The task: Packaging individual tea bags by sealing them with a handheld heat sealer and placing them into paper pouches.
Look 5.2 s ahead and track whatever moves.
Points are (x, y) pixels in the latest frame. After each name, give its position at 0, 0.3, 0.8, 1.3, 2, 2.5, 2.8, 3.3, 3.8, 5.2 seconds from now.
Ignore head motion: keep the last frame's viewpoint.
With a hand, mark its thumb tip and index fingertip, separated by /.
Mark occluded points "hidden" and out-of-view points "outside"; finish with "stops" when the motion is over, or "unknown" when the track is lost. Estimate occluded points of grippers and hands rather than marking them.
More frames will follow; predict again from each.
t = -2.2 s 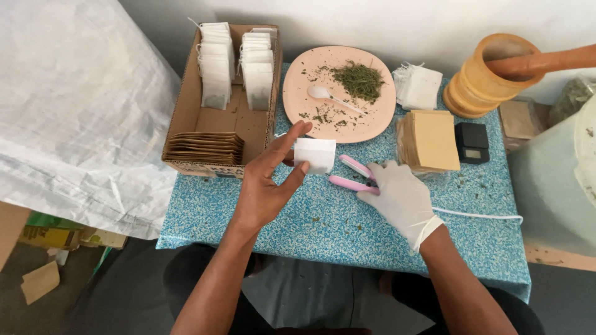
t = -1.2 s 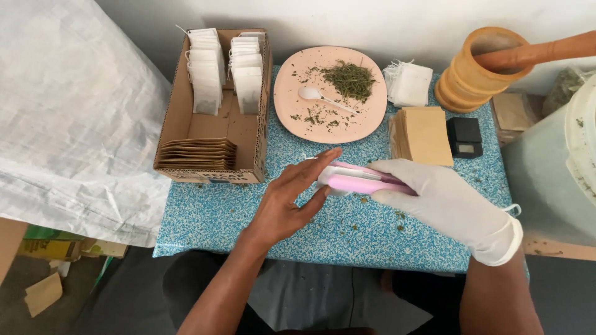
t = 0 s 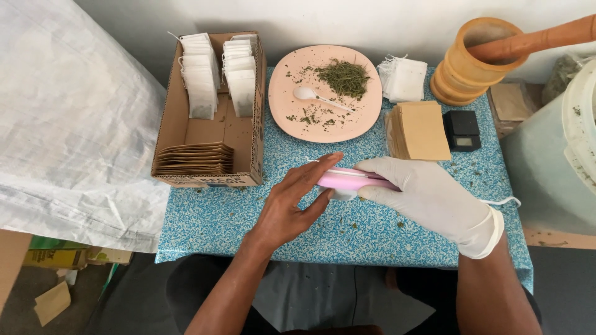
pink handheld heat sealer: (356, 180) (355, 180) (349, 188) (344, 187) (337, 181) (330, 172) (328, 172) (327, 169) (327, 171) (330, 177)
white tea bag: (343, 192) (342, 192) (335, 183) (332, 184) hidden hidden hidden hidden hidden hidden
left hand: (331, 194)/(334, 160) (333, 195)/(334, 157) (333, 204)/(332, 166) (325, 203)/(328, 176) (321, 193)/(323, 169) (313, 181)/(314, 157) (313, 179)/(313, 154) (312, 176)/(313, 151) (331, 181)/(310, 158) (320, 172)/(313, 168)
right hand: (365, 192)/(354, 172) (367, 189)/(354, 175) (358, 200)/(351, 181) (353, 199)/(346, 190) (344, 189)/(324, 167) (332, 178)/(317, 163) (335, 178)/(322, 163) (332, 175)/(323, 162) (336, 179)/(322, 163) (328, 187)/(318, 165)

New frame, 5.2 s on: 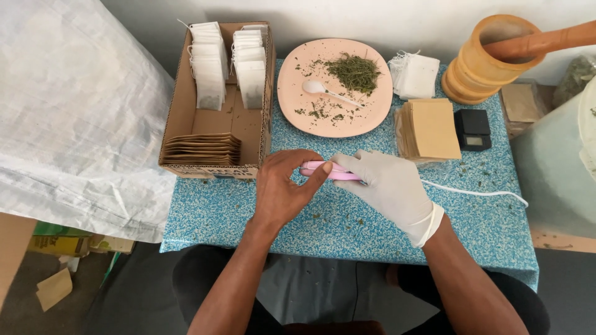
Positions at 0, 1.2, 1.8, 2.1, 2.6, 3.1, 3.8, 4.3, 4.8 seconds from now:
pink handheld heat sealer: (339, 172) (346, 159) (345, 163) (346, 163) (345, 163) (343, 164) (336, 175) (340, 181) (337, 182)
left hand: (329, 166)/(322, 162) (325, 166)/(329, 161) (322, 164)/(329, 160) (321, 164)/(330, 161) (323, 167)/(330, 164) (328, 171)/(329, 145) (344, 180)/(329, 162) (336, 175)/(327, 166) (326, 168)/(327, 165)
right hand: (337, 182)/(327, 160) (344, 176)/(341, 152) (342, 182)/(339, 156) (341, 182)/(338, 156) (342, 181)/(339, 155) (348, 177)/(343, 153) (342, 185)/(332, 167) (335, 189)/(334, 180) (335, 192)/(330, 176)

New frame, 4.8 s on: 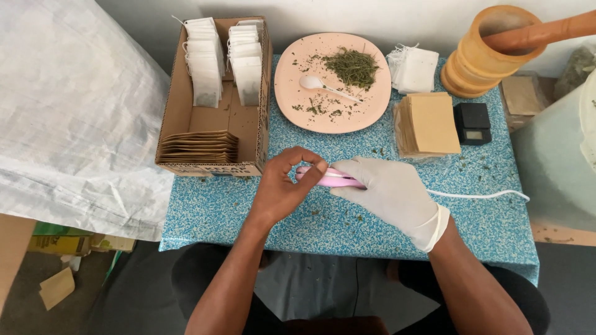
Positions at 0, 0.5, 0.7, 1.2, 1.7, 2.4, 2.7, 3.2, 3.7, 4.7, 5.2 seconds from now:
pink handheld heat sealer: (334, 179) (332, 182) (334, 177) (343, 161) stops
left hand: (323, 165)/(324, 162) (301, 147)/(316, 148) (291, 145)/(314, 136) (302, 154)/(313, 146) (326, 164)/(330, 172) (329, 166)/(332, 168) (331, 168)/(335, 161) (331, 170)/(332, 162) stops
right hand: (333, 190)/(327, 173) (332, 193)/(327, 174) (334, 189)/(330, 170) (344, 177)/(343, 159) (344, 175)/(340, 155) (341, 174)/(338, 153) (341, 173)/(339, 150) stops

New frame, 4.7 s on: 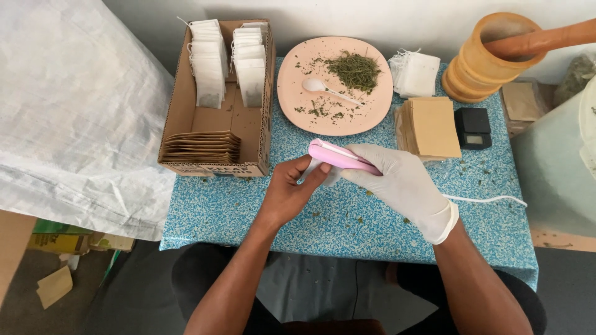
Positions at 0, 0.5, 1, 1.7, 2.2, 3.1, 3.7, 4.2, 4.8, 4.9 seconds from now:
left hand: (329, 166)/(337, 163) (330, 168)/(334, 166) (330, 167)/(336, 163) (329, 168)/(333, 164) (329, 168)/(334, 162) (331, 167)/(337, 161) (331, 167)/(337, 161) (331, 168)/(337, 163) (330, 169)/(330, 154) (325, 166)/(325, 150)

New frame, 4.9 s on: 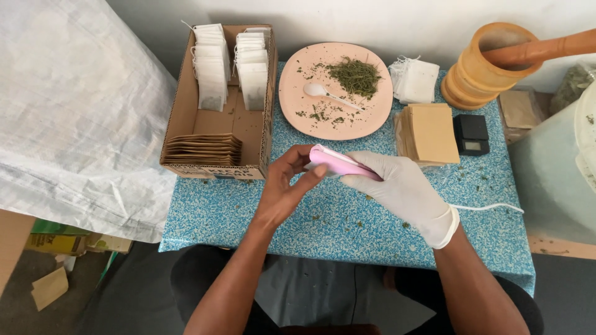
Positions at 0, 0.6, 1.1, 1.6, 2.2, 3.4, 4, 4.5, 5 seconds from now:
pink handheld heat sealer: (343, 163) (342, 165) (342, 165) (341, 166) (341, 169) (343, 162) (344, 162) (353, 159) (375, 151)
white tea bag: (322, 170) (327, 176) (327, 176) (326, 177) (328, 179) (324, 172) (326, 171) (320, 159) (308, 146)
left hand: (326, 170)/(326, 153) (328, 169)/(330, 160) (327, 170)/(327, 164) (327, 170)/(327, 164) (326, 172)/(328, 161) (328, 167)/(328, 172) (325, 168)/(329, 171) (322, 163)/(323, 166) (306, 149)/(310, 150)
right hand: (343, 180)/(341, 159) (342, 183)/(341, 163) (343, 181)/(339, 165) (343, 182)/(337, 165) (342, 185)/(337, 163) (342, 174)/(340, 164) (340, 170)/(337, 173) (348, 172)/(347, 152) (370, 168)/(377, 139)

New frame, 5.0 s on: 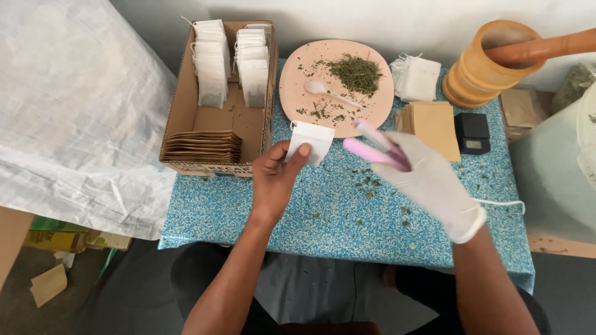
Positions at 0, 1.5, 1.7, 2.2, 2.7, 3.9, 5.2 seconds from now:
pink handheld heat sealer: (377, 149) (368, 177) stops
white tea bag: (310, 143) (322, 149) (323, 150) (323, 150) (321, 150) (324, 166) (329, 173)
brown paper pouch: (436, 128) (436, 128) (436, 128) (436, 129) (448, 117) (256, 179) (277, 179)
left hand: (307, 147)/(312, 147) (318, 156)/(323, 150) (319, 155)/(324, 149) (319, 155)/(323, 150) (318, 154)/(323, 153) (318, 170)/(322, 165) (325, 181)/(335, 171)
right hand: (372, 166)/(379, 137) (429, 143)/(430, 130) (431, 168)/(436, 128) (438, 166)/(438, 149) (481, 111)/(466, 121) (343, 175)/(338, 174) (341, 175)/(332, 160)

